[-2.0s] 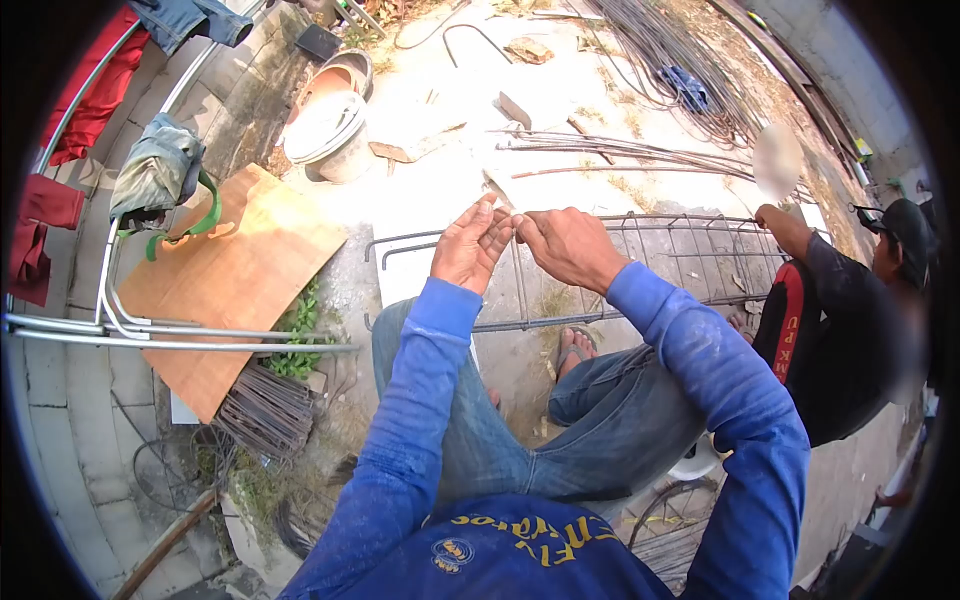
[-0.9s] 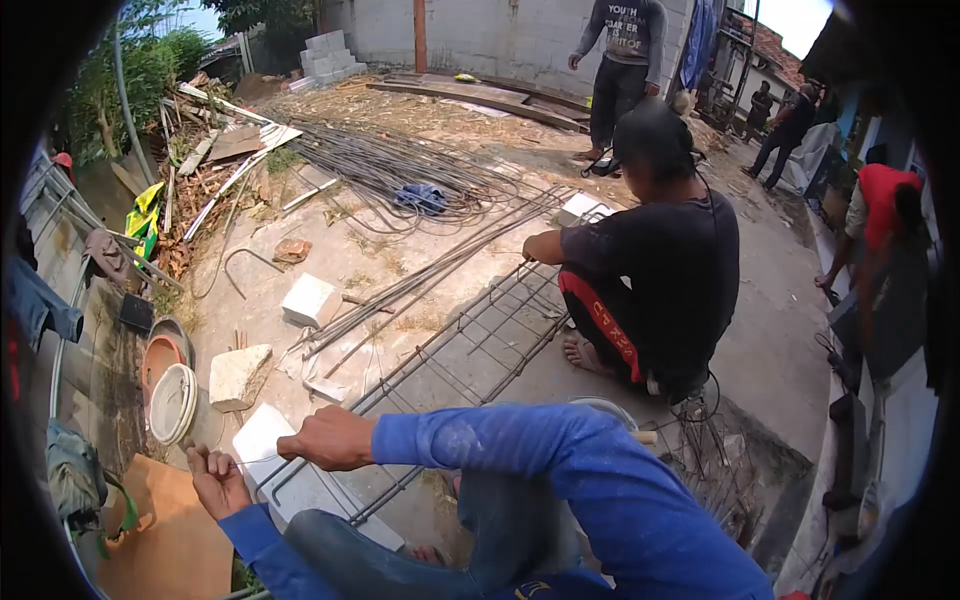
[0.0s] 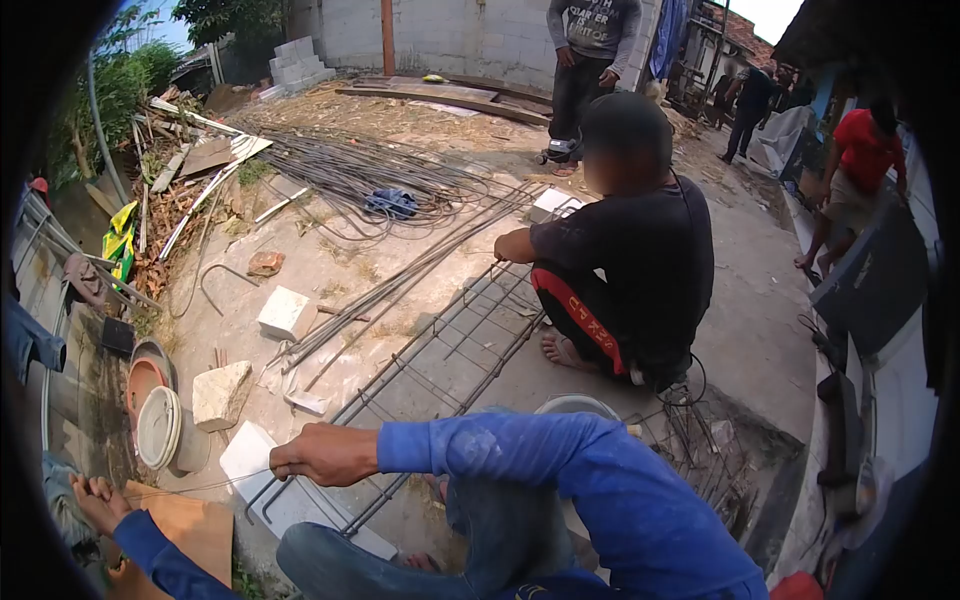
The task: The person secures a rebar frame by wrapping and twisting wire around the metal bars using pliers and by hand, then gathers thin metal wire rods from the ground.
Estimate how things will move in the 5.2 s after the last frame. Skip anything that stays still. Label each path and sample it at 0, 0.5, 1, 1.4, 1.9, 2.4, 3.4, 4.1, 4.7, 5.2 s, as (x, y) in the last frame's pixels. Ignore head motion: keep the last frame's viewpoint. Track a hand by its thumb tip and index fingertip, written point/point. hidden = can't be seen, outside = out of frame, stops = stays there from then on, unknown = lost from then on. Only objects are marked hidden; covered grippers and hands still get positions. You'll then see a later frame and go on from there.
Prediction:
thin tie wire: (202, 486) (209, 459) (195, 507) (262, 409) (287, 375) (349, 419) hidden hidden hidden (354, 453)
left hand: (75, 476)/(71, 468) (70, 468)/(67, 457) (93, 509)/(91, 502) (214, 387)/(214, 377) (265, 361)/(290, 367) (381, 485)/(382, 497) (322, 430)/(314, 438) (327, 425)/(326, 444) (322, 427)/(310, 436) (382, 491)/(382, 501)
right hand: (289, 470)/(288, 470) (286, 445)/(291, 444) (281, 468)/(305, 454) (301, 425)/(303, 407) (311, 380)/(302, 374) (340, 370)/(330, 365) (369, 472)/(377, 471) (372, 483)/(382, 486) (376, 445)/(377, 446) (331, 407)/(333, 407)

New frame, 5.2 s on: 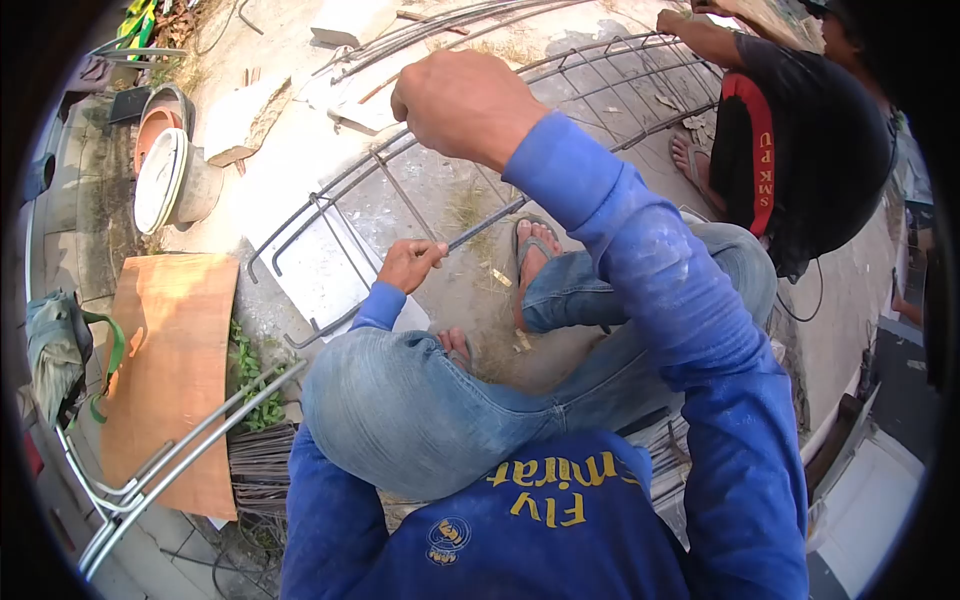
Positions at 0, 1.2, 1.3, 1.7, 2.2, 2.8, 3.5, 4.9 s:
thin tie wire: (427, 187) (438, 248) (441, 250) (445, 254) (444, 255) (448, 258) (438, 261) (402, 221)
left hand: (445, 247)/(438, 260) (444, 249)/(436, 262) (443, 249)/(438, 261) (442, 245)/(435, 261) (443, 244)/(440, 255) (439, 249)/(434, 258) (439, 249)/(430, 257) (452, 254)/(420, 230)
right hand: (422, 106)/(422, 109) (438, 241)/(444, 229) (439, 239)/(450, 231) (445, 255)/(445, 258) (442, 252)/(449, 263) (462, 284)/(465, 276) (433, 285)/(431, 264) (377, 206)/(385, 200)

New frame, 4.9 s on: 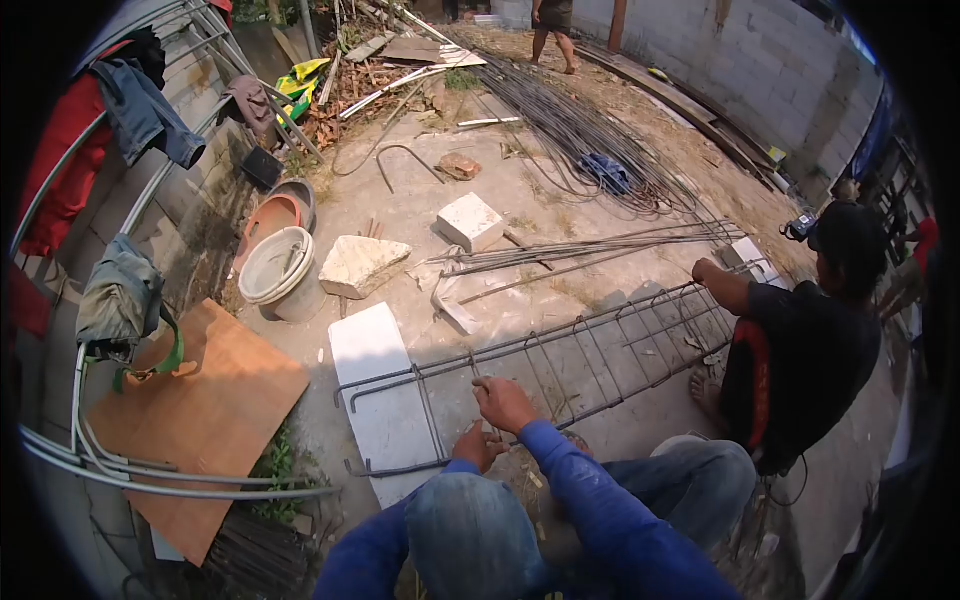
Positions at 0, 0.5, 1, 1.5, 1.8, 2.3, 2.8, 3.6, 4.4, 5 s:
thin tie wire: (482, 412) (465, 429) (482, 429) (504, 446) (507, 449) (509, 450) (513, 454) (512, 456) (510, 453) (506, 445)
metal pliers: hidden hidden hidden hidden hidden hidden hidden (601, 480) (747, 416) (547, 474)
left hand: (509, 449)/(487, 425) (507, 446)/(494, 440) (504, 447)/(496, 446) (506, 447)/(498, 448) (508, 441)/(495, 451) (510, 443)/(497, 452) (506, 445)/(494, 454) (505, 445)/(493, 456) (507, 443)/(496, 450) (504, 442)/(497, 447)
right hand: (474, 396)/(478, 393) (457, 411)/(462, 408) (462, 395)/(460, 412) (506, 449)/(515, 448) (509, 449)/(510, 455) (512, 453)/(514, 461) (694, 347)/(676, 352) (599, 501)/(606, 494) (760, 447)/(755, 412) (563, 502)/(558, 466)

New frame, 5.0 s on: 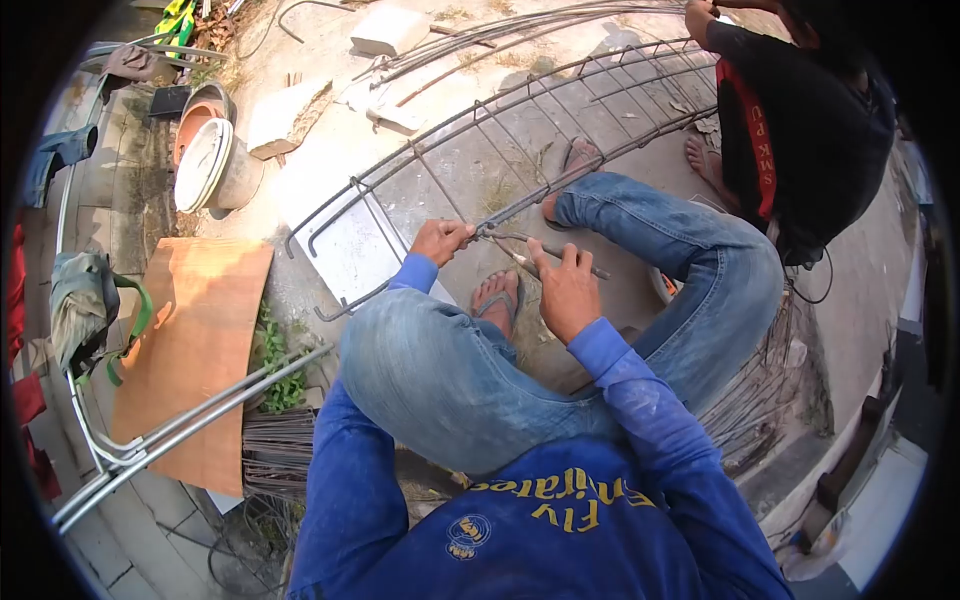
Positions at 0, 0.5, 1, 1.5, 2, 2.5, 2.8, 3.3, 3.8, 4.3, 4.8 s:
thin tie wire: (477, 232) (479, 240) (477, 238) (476, 238) (476, 237) (474, 236) (475, 235) (476, 236) (475, 234) (473, 234) (482, 254)
metal pliers: (528, 253) (521, 279) (508, 279) (510, 278) (516, 263) (510, 272) (510, 270) (509, 272) (508, 265) (507, 268) (515, 266)
left hand: (472, 229)/(469, 238) (474, 228)/(471, 237) (474, 228)/(469, 238) (475, 229)/(468, 239) (473, 228)/(469, 237) (472, 228)/(469, 234) (473, 227)/(470, 235) (474, 226)/(471, 234) (473, 228)/(470, 234) (470, 224)/(464, 227) (492, 277)/(498, 272)
right hand: (556, 286)/(537, 241) (542, 311)/(526, 286) (521, 298)/(512, 281) (513, 291)/(509, 290) (530, 285)/(550, 267) (513, 280)/(510, 283) (511, 295)/(524, 301) (510, 284)/(520, 286) (520, 291)/(540, 285) (516, 309)/(538, 282) (529, 290)/(545, 265)

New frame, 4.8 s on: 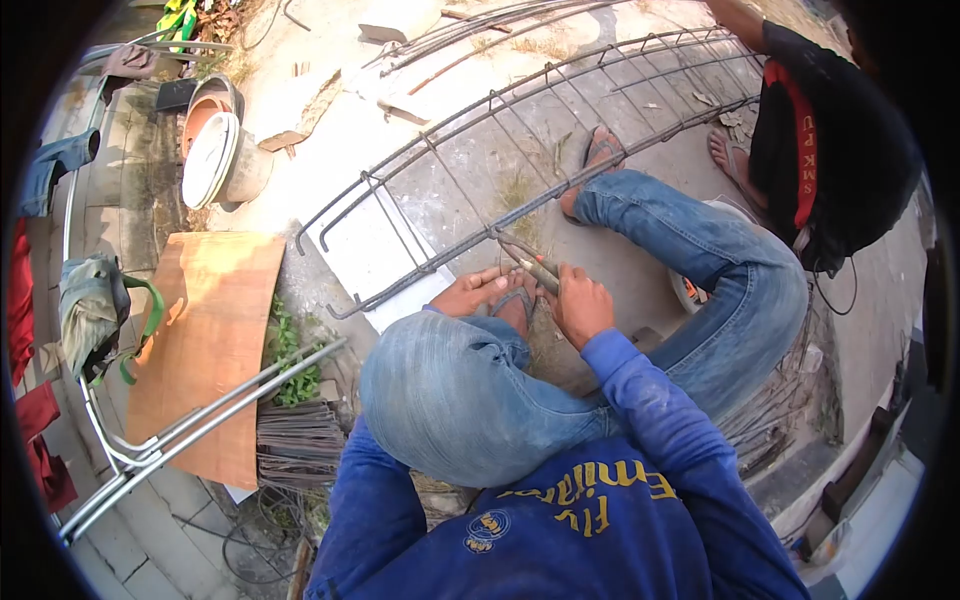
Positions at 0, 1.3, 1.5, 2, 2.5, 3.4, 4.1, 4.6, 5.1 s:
thin tie wire: (498, 255) hidden hidden hidden hidden (541, 269) (584, 199) (598, 217) (574, 233)
metal pliers: (533, 265) (528, 265) (534, 272) (531, 267) (536, 275) (566, 296) (598, 297) stops
left hand: (508, 281)/(515, 272) (521, 234)/(537, 251) (517, 241)/(534, 253) (537, 249)/(547, 268) (536, 275)/(542, 289) (537, 237)/(541, 244) (567, 183)/(539, 189) (550, 170)/(547, 188) (565, 153)/(552, 194)
right hand: (546, 292)/(563, 266) (541, 305)/(565, 277) (537, 301)/(550, 291) (550, 292)/(568, 268) (573, 312)/(569, 289) (577, 324)/(576, 293) (622, 219)/(607, 220) (615, 221)/(601, 232) (591, 233)/(582, 247)

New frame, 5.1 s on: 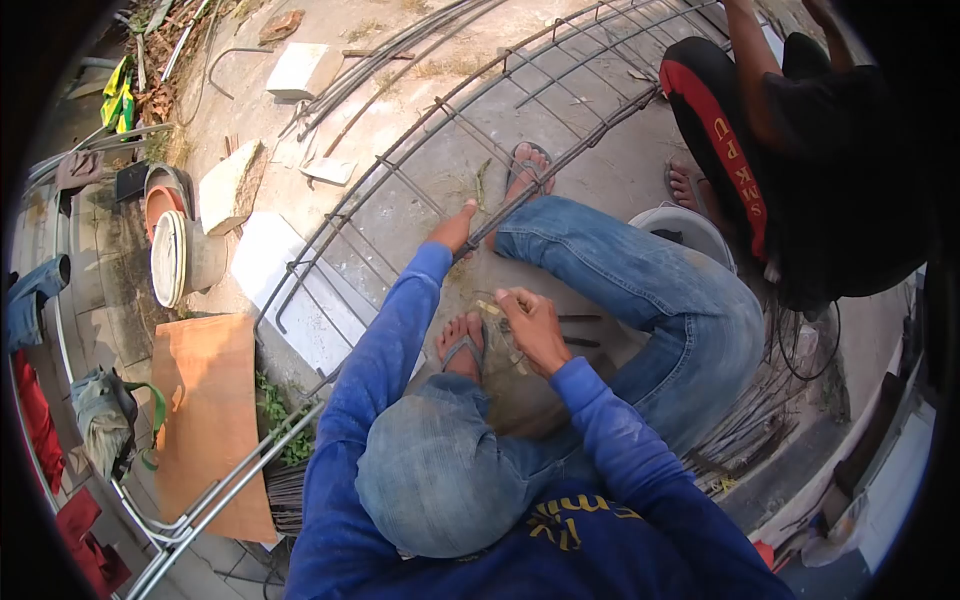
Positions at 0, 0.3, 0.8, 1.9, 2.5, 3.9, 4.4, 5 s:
thin tie wire: (487, 294) (494, 281) (441, 331) (287, 382) (298, 199) (332, 216) (330, 205) (330, 218)
left hand: (475, 196)/(476, 239) (466, 215)/(440, 224) (426, 331)/(440, 326) (261, 404)/(277, 341) (319, 224)/(322, 224) (328, 211)/(342, 211) (331, 209)/(344, 213) (334, 205)/(343, 206)
right hand: (504, 293)/(501, 306) (504, 279)/(505, 285) (453, 343)/(457, 331) (319, 404)/(299, 380) (298, 182)/(302, 180) (333, 218)/(332, 206) (318, 195)/(325, 187) (327, 242)/(330, 237)

